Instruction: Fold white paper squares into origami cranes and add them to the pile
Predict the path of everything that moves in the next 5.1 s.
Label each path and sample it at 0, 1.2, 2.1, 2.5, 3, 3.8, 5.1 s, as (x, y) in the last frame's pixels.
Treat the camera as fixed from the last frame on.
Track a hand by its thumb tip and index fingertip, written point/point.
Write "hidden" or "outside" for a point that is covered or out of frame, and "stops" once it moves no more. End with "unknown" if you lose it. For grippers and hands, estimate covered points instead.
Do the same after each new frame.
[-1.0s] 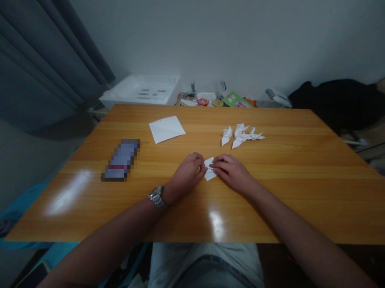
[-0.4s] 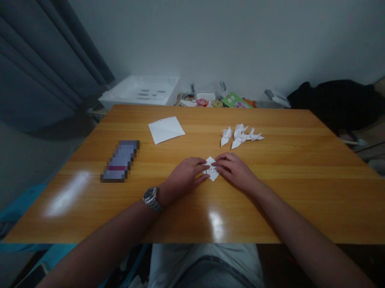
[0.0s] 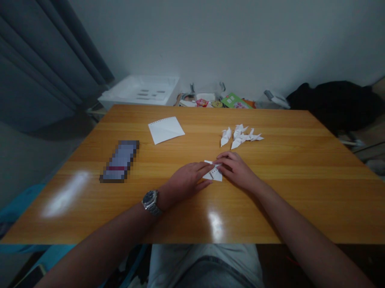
left hand: (211, 182)/(216, 167) (208, 180)/(213, 173) (203, 178)/(211, 173) (209, 180)/(208, 174) (213, 187)/(215, 173) stops
right hand: (219, 167)/(213, 164) (223, 165)/(223, 169) (221, 164)/(222, 166) (219, 169)/(212, 164) (220, 173)/(210, 164) (220, 169)/(212, 163) (220, 168)/(210, 160)

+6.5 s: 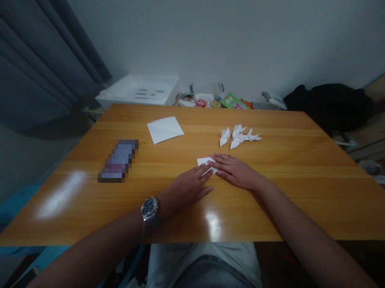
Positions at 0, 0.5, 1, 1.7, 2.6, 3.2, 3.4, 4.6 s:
small folded white paper: (208, 166) (207, 166) (207, 165) (208, 164) (205, 163) (206, 166) (206, 166) (202, 171)
left hand: (213, 189)/(213, 171) (209, 182)/(212, 174) (208, 184)/(212, 172) (205, 183)/(210, 170) (201, 176)/(203, 163) (201, 177)/(205, 166) (200, 178)/(206, 166) (199, 166)/(197, 167)
right hand: (218, 173)/(208, 163) (219, 170)/(209, 160) (219, 165)/(212, 154) (218, 170)/(210, 160) (215, 179)/(207, 170) (216, 174)/(207, 165) (216, 174)/(207, 165) (210, 181)/(201, 171)

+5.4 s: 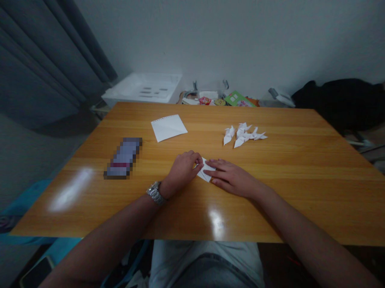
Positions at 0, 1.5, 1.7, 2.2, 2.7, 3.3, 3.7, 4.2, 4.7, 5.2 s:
left hand: (202, 164)/(201, 164) (196, 163)/(198, 161) (195, 163)/(200, 161) (195, 162)/(200, 162) (199, 166)/(201, 163) (200, 165)/(200, 163) (202, 168)/(201, 163) (201, 166)/(201, 163) (201, 172)/(204, 169) (198, 178)/(205, 172)
right hand: (213, 181)/(204, 174) (212, 183)/(204, 174) (212, 183)/(204, 174) (212, 183)/(203, 174) (212, 185)/(204, 174) (212, 186)/(204, 174) (213, 189)/(204, 175) (213, 190)/(204, 177) (214, 186)/(205, 173) (214, 178)/(207, 165)

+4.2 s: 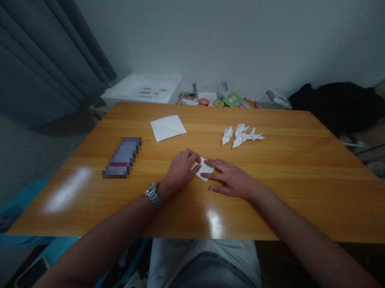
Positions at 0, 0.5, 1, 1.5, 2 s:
left hand: (200, 166)/(200, 162) (199, 172)/(202, 169) (196, 178)/(204, 172) stops
right hand: (211, 189)/(202, 176) (212, 185)/(203, 173) (213, 178)/(205, 165) (214, 175)/(206, 165) (214, 179)/(205, 168)

